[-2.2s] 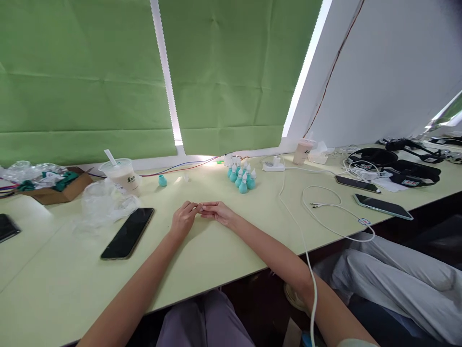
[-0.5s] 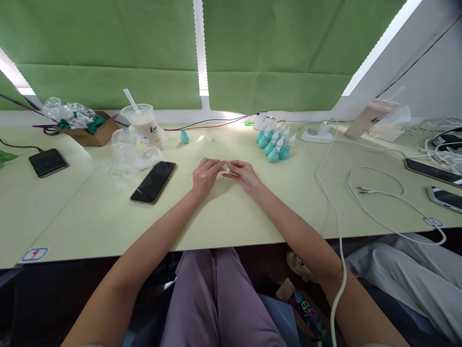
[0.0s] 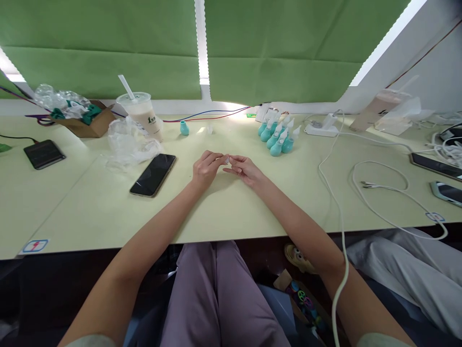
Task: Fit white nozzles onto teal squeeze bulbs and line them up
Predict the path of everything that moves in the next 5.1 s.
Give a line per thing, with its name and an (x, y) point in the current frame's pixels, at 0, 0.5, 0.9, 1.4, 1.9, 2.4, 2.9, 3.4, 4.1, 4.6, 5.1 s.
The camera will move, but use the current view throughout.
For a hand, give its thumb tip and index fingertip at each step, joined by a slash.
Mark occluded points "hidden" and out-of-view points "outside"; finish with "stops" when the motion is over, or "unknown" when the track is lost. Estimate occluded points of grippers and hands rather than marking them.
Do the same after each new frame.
white nozzle base: (227, 160) (227, 160) (226, 160) (224, 154) (241, 151) (246, 152) hidden hidden hidden hidden hidden
translucent nozzle tip: (211, 130) (211, 130) (211, 130) (211, 130) (211, 130) (211, 130) (211, 130) (211, 130) (211, 130) (206, 132) (229, 163)
left hand: (223, 161)/(228, 157) (225, 160)/(228, 159) (223, 159)/(227, 157) (223, 155)/(225, 153) (214, 158)/(216, 146) (199, 155)/(204, 152) (201, 156)/(207, 155) (199, 157)/(206, 156) (200, 155)/(203, 146) (202, 153)/(202, 144) (226, 165)/(226, 163)
right hand: (227, 159)/(226, 158) (227, 159)/(226, 159) (227, 159)/(225, 158) (228, 155)/(225, 153) (238, 152)/(236, 149) (249, 149)/(247, 145) (225, 131)/(229, 127) (228, 131)/(231, 126) (210, 129)/(207, 127) (202, 133)/(204, 128) (228, 161)/(229, 157)

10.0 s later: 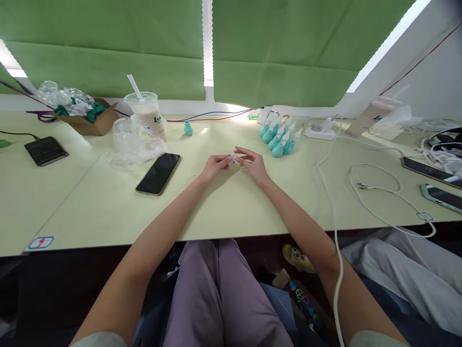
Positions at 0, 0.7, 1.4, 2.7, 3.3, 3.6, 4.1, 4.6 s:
white nozzle base: (233, 158) (232, 159) (233, 159) (229, 159) (232, 156) (233, 157) (234, 164) (235, 167)
translucent nozzle tip: (235, 156) (234, 157) (235, 158) (248, 157) (238, 155) (238, 157) (239, 164) (240, 167)
left hand: (235, 156)/(237, 160) (236, 156)/(237, 156) (238, 158)/(238, 156) (234, 157)/(231, 157) (234, 160)/(231, 157) (234, 161)/(231, 159) (236, 166)/(234, 165) (237, 170)/(233, 174)
right hand: (234, 157)/(233, 150) (236, 158)/(233, 153) (235, 158)/(234, 155) (247, 155)/(244, 154) (237, 154)/(234, 153) (237, 155)/(235, 155) (238, 164)/(236, 162) (241, 168)/(236, 171)

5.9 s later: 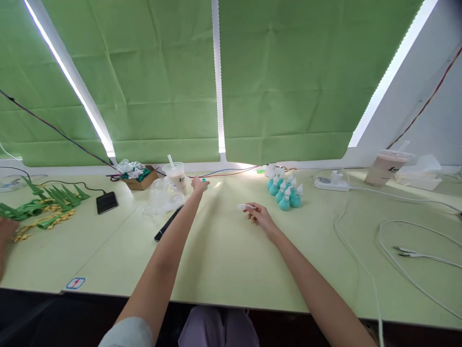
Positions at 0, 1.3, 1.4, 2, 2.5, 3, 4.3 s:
teal squeeze bulb: (203, 181) (233, 220) (235, 222) (238, 224) (238, 220) (238, 213) (259, 207)
white nozzle base: (241, 207) (243, 218) (245, 219) (245, 223) (243, 219) (234, 206) (261, 198)
translucent nozzle tip: (248, 207) (249, 218) (249, 218) (249, 222) (248, 217) (231, 198) (263, 191)
left hand: (211, 182)/(204, 176) (238, 223)/(237, 220) (239, 224)/(237, 221) (242, 228)/(238, 223) (244, 222)/(240, 218) (238, 211)/(235, 211) (220, 199)/(221, 197)
right hand: (246, 206)/(244, 206) (242, 220)/(242, 217) (243, 221)/(241, 218) (243, 225)/(242, 226) (241, 220)/(240, 215) (234, 220)/(233, 205) (253, 206)/(255, 204)

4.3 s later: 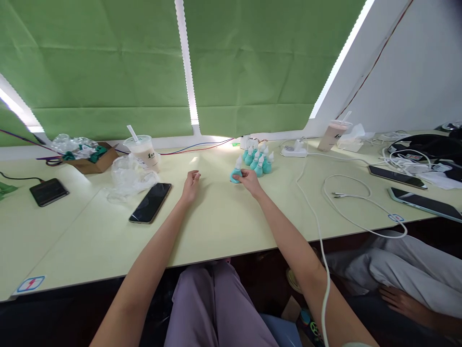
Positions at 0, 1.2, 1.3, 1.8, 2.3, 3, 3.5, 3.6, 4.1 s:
teal squeeze bulb: (236, 176) (276, 174) (277, 172) (272, 174) stops
white nozzle base: (238, 168) (277, 166) stops
translucent nozzle tip: (240, 161) (277, 160) stops
left hand: (198, 173)/(199, 172) (199, 173)/(203, 176) (199, 173)/(203, 176) (200, 174)/(204, 177) (201, 176)/(206, 180) (201, 175)/(205, 179) (192, 171)/(199, 178) (189, 172)/(195, 179) (196, 179)/(199, 184)
right hand: (231, 176)/(232, 174) (274, 172)/(276, 169) (273, 173)/(275, 170) (270, 172)/(272, 169) (271, 170)/(272, 168) (271, 167)/(283, 158) (305, 178)/(304, 168) (296, 179)/(291, 172) (284, 171)/(285, 167)

